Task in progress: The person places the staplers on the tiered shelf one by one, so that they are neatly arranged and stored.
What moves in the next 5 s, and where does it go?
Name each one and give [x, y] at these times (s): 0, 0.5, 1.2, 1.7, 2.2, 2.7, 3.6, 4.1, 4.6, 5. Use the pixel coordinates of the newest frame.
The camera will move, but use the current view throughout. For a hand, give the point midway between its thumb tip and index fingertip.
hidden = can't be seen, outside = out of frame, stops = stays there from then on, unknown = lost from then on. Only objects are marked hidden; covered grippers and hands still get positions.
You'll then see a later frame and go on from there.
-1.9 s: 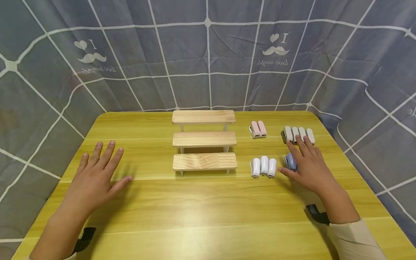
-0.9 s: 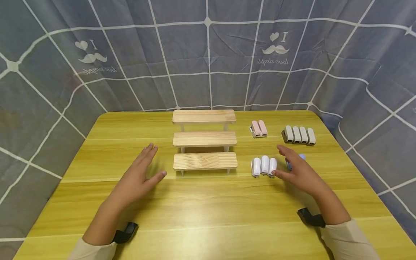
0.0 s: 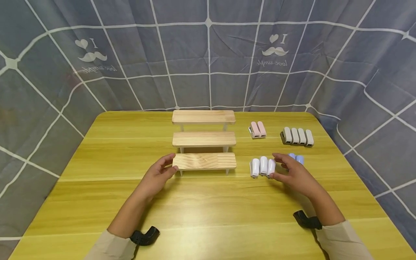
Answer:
white mini stapler: [271, 168] [271, 168] [271, 168] [271, 169] [271, 169] [272, 168] [264, 152] [248, 144] [231, 138] [218, 130]
right hand: [270, 165] [269, 167] [269, 168] [268, 169] [268, 170] [269, 168] [260, 151] [243, 144] [228, 138] [215, 130]

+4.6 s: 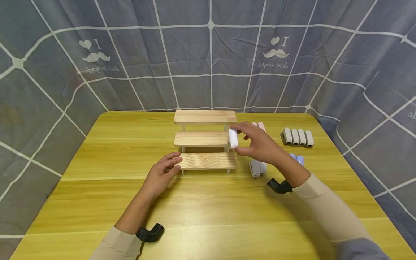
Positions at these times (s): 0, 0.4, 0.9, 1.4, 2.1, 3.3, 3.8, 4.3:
white mini stapler: [233, 139] [220, 130] [206, 126] [196, 123] [186, 116] [183, 111] stops
right hand: [230, 138] [217, 130] [203, 126] [192, 122] [181, 115] [179, 110] stops

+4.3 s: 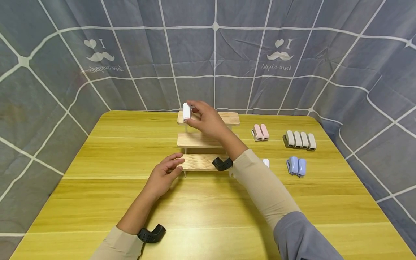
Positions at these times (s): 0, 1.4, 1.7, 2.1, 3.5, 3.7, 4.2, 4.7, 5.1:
right hand: [184, 111] [199, 112] [217, 120] [242, 132] [264, 166] [263, 167] stops

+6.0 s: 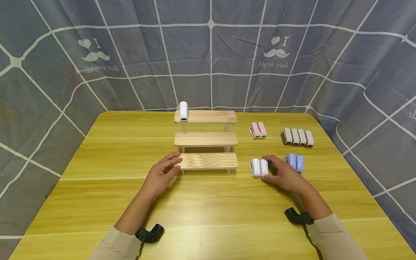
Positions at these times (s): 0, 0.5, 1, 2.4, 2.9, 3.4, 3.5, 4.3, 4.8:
white mini stapler: [264, 168] [264, 166] [266, 164] [262, 145] [247, 135] [228, 132] [225, 132] [207, 120] [202, 113]
right hand: [260, 168] [261, 166] [263, 163] [259, 143] [245, 135] [226, 132] [223, 131] [204, 119] [197, 112]

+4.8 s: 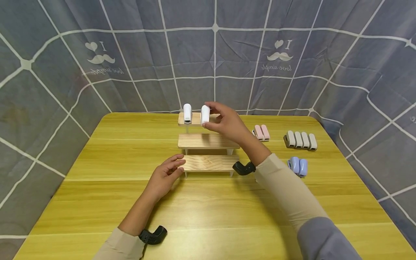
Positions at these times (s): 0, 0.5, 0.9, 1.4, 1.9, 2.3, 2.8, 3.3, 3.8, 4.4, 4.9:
right hand: [201, 114] [196, 111] [195, 112] [194, 111] [194, 111] [194, 111] [194, 112] [195, 111] [199, 112] [233, 123] [257, 150]

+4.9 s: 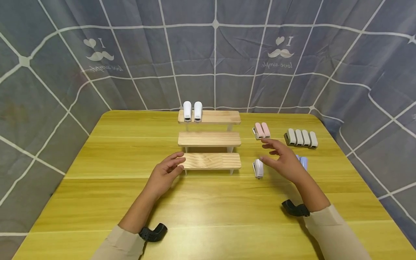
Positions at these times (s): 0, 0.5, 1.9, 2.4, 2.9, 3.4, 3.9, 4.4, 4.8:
white mini stapler: [258, 168] [258, 168] [258, 170] [258, 170] [258, 166] [259, 161] [256, 150] [247, 138] [233, 133]
right hand: [258, 148] [258, 162] [256, 170] [255, 169] [255, 165] [256, 159] [252, 148] [243, 137] [230, 131]

